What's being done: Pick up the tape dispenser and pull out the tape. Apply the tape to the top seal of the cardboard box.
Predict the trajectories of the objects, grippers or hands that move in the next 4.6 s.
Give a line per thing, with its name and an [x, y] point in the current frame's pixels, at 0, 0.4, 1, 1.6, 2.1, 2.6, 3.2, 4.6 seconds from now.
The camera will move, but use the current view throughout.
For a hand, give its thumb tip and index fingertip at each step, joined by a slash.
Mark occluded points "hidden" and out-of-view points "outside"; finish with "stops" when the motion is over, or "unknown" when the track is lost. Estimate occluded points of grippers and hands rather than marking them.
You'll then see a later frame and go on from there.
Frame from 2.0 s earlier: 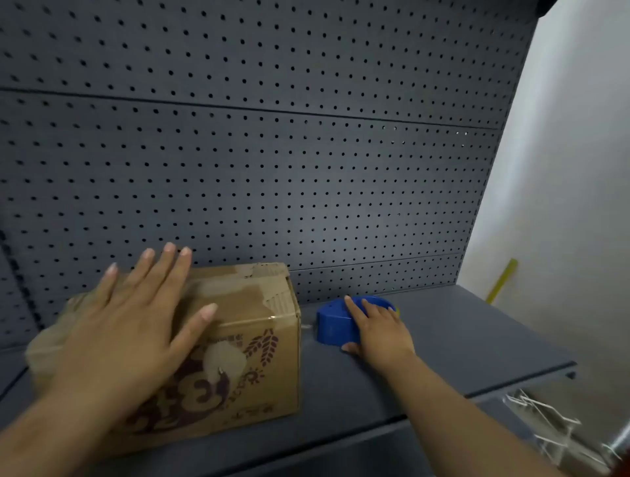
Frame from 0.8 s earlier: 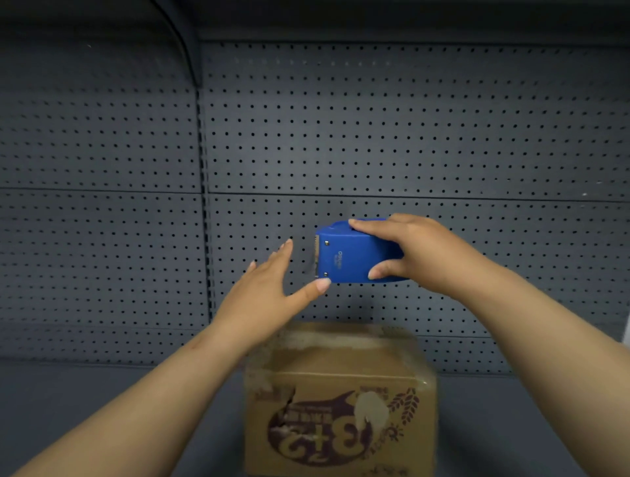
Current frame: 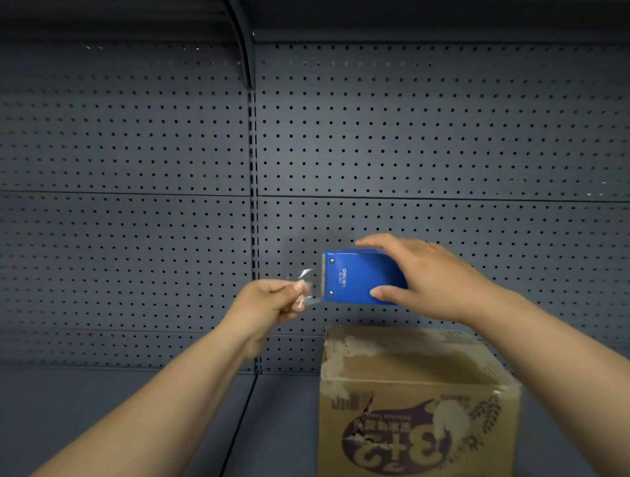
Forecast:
blue tape dispenser: [367, 276] [384, 293] [427, 305] [423, 315] [419, 320] [419, 322] [422, 324] [508, 328]
left hand: [303, 283]/[312, 290] [315, 305]/[313, 317] [313, 328]/[308, 334] [315, 353]/[318, 357] [317, 359]/[322, 367] [345, 308]/[337, 290] [368, 343]/[366, 324] [368, 345]/[365, 327]
right hand: [368, 285]/[354, 236] [405, 317]/[361, 266] [436, 310]/[394, 272] [439, 317]/[387, 286] [434, 322]/[382, 290] [434, 325]/[382, 293] [435, 330]/[380, 296] [538, 328]/[466, 309]

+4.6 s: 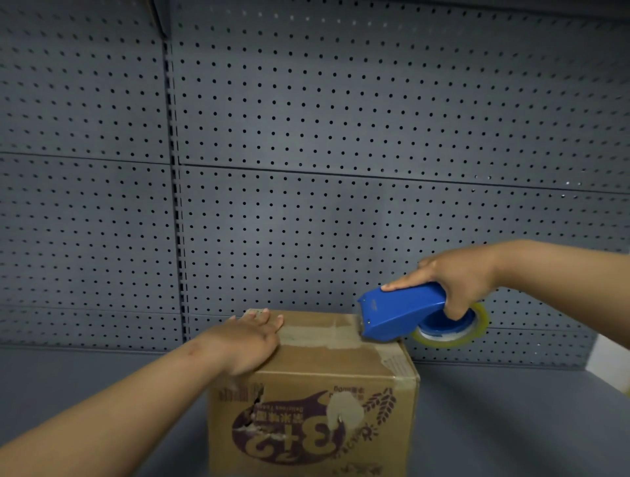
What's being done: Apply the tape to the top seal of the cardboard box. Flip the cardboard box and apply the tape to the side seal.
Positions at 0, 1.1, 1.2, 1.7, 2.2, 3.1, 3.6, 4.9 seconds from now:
blue tape dispenser: [415, 314] [414, 317] [416, 318] [471, 327] [482, 343] [454, 308] [383, 272] [278, 258]
printed cardboard box: [313, 395] [313, 395] [313, 395] [313, 395] [313, 395] [313, 393] [323, 397] [266, 359]
left hand: [277, 328]/[283, 309] [349, 329]/[355, 314] [349, 328]/[355, 315] [348, 330]/[355, 318] [348, 329]/[356, 318] [361, 339]/[362, 319] [329, 347]/[327, 314] [257, 325]/[272, 306]
right hand: [446, 314]/[376, 293] [443, 318]/[378, 299] [444, 319]/[383, 298] [502, 331]/[430, 302] [513, 346]/[440, 323] [457, 305]/[417, 276] [384, 278]/[362, 236] [292, 271]/[265, 224]

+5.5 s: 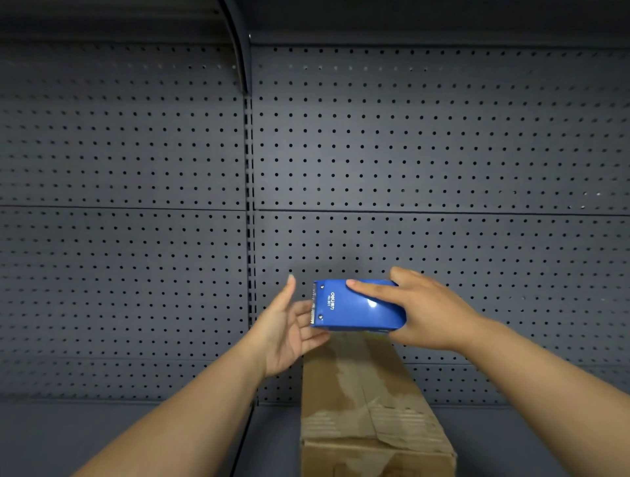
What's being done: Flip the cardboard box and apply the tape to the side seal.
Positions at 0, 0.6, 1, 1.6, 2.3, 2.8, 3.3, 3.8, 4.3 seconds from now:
blue tape dispenser: [359, 305] [357, 309] [354, 319] [440, 370] [576, 431] [560, 440] [534, 444] [540, 442] [543, 442]
left hand: [295, 277]/[328, 303] [307, 291]/[323, 302] [305, 315]/[319, 320] [322, 353]/[324, 372] [307, 416]/[304, 443] [309, 426]/[301, 453] [303, 435]/[288, 466] [379, 400]/[379, 352] [390, 442]/[371, 424]
right hand: [373, 319]/[351, 271] [372, 324]/[348, 274] [364, 337]/[340, 284] [453, 402]/[424, 326] [593, 449]/[543, 376] [579, 455]/[525, 385] [552, 456]/[486, 385] [554, 452]/[499, 389] [560, 453]/[511, 394]

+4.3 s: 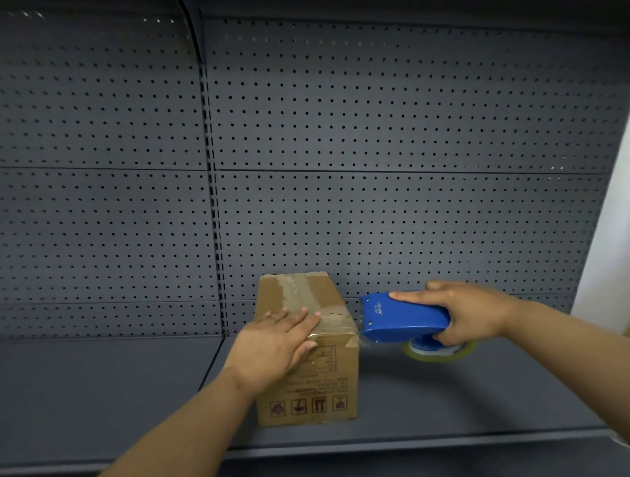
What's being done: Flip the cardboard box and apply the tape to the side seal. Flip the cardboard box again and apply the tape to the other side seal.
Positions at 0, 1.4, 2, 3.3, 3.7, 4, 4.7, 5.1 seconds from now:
blue tape dispenser: [411, 322] [411, 327] [412, 337] [424, 305] [424, 286] [428, 272] [377, 262] [344, 258]
printed cardboard box: [306, 349] [306, 349] [306, 349] [289, 352] [302, 355] [319, 350] [299, 354] [300, 346]
left hand: [311, 330]/[306, 328] [318, 327]/[314, 328] [318, 325]/[315, 330] [356, 338]/[341, 344] [341, 343]/[346, 344] [302, 330]/[312, 310] [266, 289]/[257, 281] [269, 285]/[264, 273]
right hand: [425, 331]/[391, 291] [429, 319]/[370, 309] [431, 320]/[373, 322] [426, 303]/[389, 271] [429, 287]/[396, 251] [429, 273]/[404, 234] [379, 264]/[359, 227] [347, 261]/[327, 226]

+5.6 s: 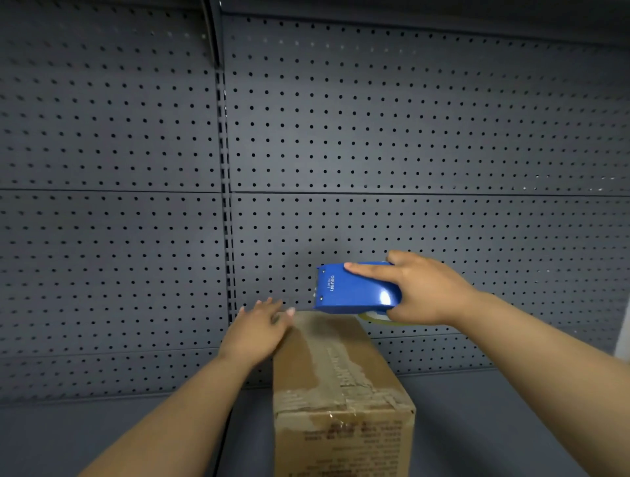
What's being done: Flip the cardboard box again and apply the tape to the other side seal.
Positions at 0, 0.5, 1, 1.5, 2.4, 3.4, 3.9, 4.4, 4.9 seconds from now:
blue tape dispenser: [361, 289] [354, 298] [392, 329] [463, 389] [514, 421] [486, 415] [494, 415] [506, 416] [524, 421]
printed cardboard box: [340, 398] [341, 432] stops
left hand: [293, 305]/[282, 292] [287, 269]/[312, 287] [305, 288]/[329, 300] [325, 334]/[334, 352] [288, 392]/[283, 420] [288, 388]/[253, 368] [369, 406]/[355, 377] [355, 401]/[340, 387] [357, 401]/[342, 386]
right hand: [367, 303]/[342, 255] [368, 305]/[328, 257] [399, 323]/[353, 272] [423, 387]/[399, 310] [489, 400]/[438, 338] [474, 394]/[417, 341] [481, 401]/[437, 355] [500, 409]/[457, 359] [519, 410]/[468, 365]

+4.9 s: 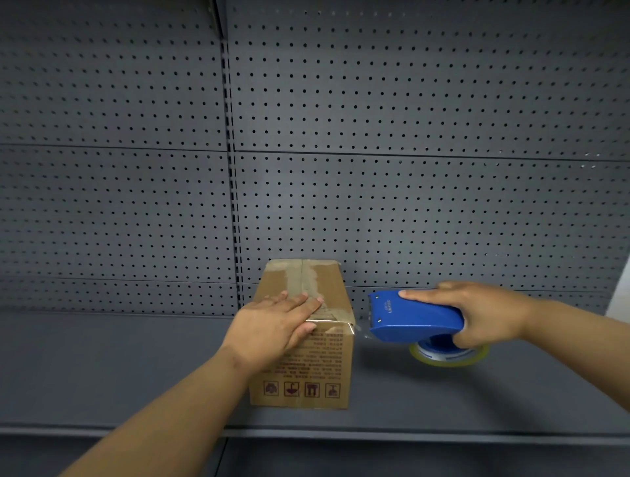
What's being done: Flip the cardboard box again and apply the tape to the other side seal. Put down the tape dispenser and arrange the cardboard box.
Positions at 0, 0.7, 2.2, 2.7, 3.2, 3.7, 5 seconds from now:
blue tape dispenser: [421, 321] [426, 329] [443, 267] [441, 307] [440, 328] stops
printed cardboard box: [301, 334] [301, 334] [338, 350] [333, 333] [326, 325] [326, 324] [321, 326]
left hand: [313, 311]/[311, 308] [311, 311]/[308, 309] [343, 329]/[348, 304] [293, 310]/[314, 298] [285, 305]/[307, 296] [260, 271]/[273, 258] [259, 276]/[273, 276]
right hand: [445, 330]/[400, 288] [435, 330]/[386, 312] [429, 276]/[428, 230] [438, 306]/[429, 284] [438, 336]/[425, 308] [423, 261]/[419, 251] [382, 260]/[363, 274]

